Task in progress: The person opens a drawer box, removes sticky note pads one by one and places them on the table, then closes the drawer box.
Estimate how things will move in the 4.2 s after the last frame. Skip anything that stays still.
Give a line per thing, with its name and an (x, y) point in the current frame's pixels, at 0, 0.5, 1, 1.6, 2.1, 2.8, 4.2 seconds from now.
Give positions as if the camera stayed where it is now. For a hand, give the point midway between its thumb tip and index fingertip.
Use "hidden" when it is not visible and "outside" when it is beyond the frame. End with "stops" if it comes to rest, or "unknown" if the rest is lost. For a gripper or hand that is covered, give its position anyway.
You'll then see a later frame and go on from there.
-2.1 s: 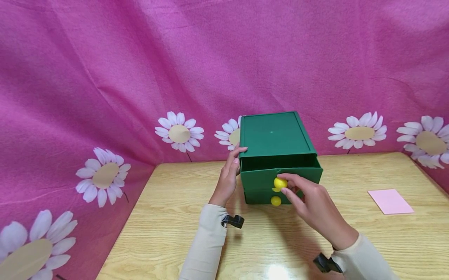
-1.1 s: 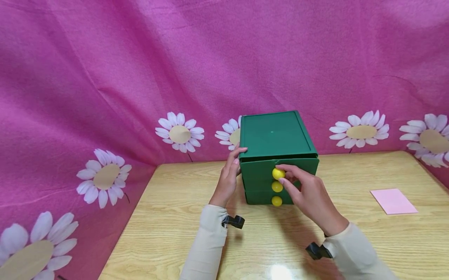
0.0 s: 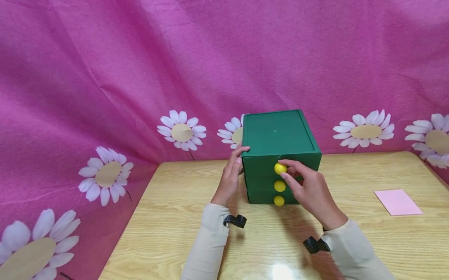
right hand: (281, 167) (281, 167) (282, 168) (285, 171) (285, 177) (283, 182) (277, 187)

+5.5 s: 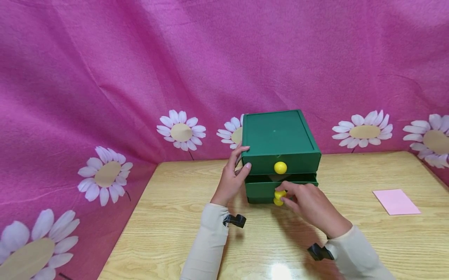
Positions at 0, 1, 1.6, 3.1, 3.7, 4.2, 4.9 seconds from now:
green drawer with yellow knob: (281, 189) (282, 192) (283, 194) (284, 197) (284, 200) stops
right hand: (278, 196) (280, 202) (280, 206) (283, 216) (283, 220) (284, 226) (285, 228)

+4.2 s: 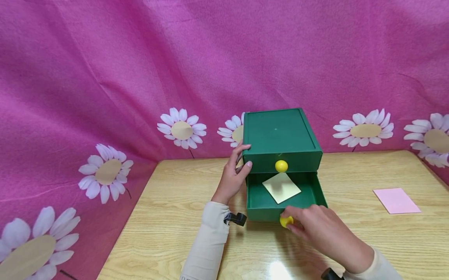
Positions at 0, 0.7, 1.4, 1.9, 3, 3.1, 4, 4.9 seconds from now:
yellow sticky note pad: (281, 187) (281, 187) (281, 187) (281, 187) (281, 187) (281, 187) (281, 187) (273, 192)
right hand: (285, 224) (285, 226) (286, 227) (288, 217) (292, 200) (293, 199) (290, 192) (282, 194)

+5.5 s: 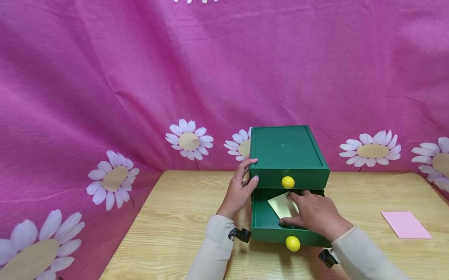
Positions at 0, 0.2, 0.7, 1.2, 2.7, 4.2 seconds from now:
yellow sticky note pad: (285, 205) (285, 206) (285, 206) (285, 203) (289, 204) (311, 202)
right hand: (284, 208) (284, 209) (285, 208) (286, 207) (291, 205) (313, 203)

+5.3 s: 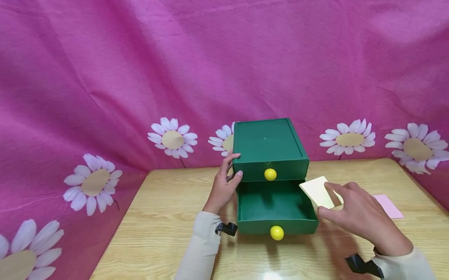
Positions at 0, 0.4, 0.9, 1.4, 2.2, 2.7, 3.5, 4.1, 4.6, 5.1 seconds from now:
yellow sticky note pad: (320, 193) (323, 192) (336, 186) (342, 187) (345, 193) (347, 198) (348, 209) stops
right hand: (320, 193) (322, 192) (334, 188) (340, 188) (346, 193) (347, 201) (349, 215) stops

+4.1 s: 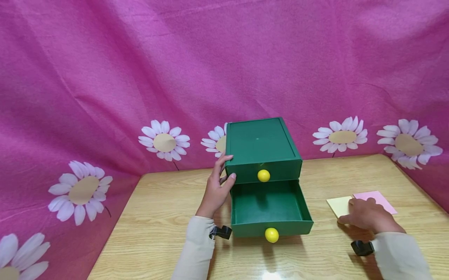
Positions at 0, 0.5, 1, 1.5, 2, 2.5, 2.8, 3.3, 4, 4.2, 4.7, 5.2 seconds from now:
right hand: (343, 214) (343, 215) (342, 214) (343, 213) (343, 212) (343, 211) (343, 210) (344, 212) (345, 213) (345, 212) (345, 204) (338, 195)

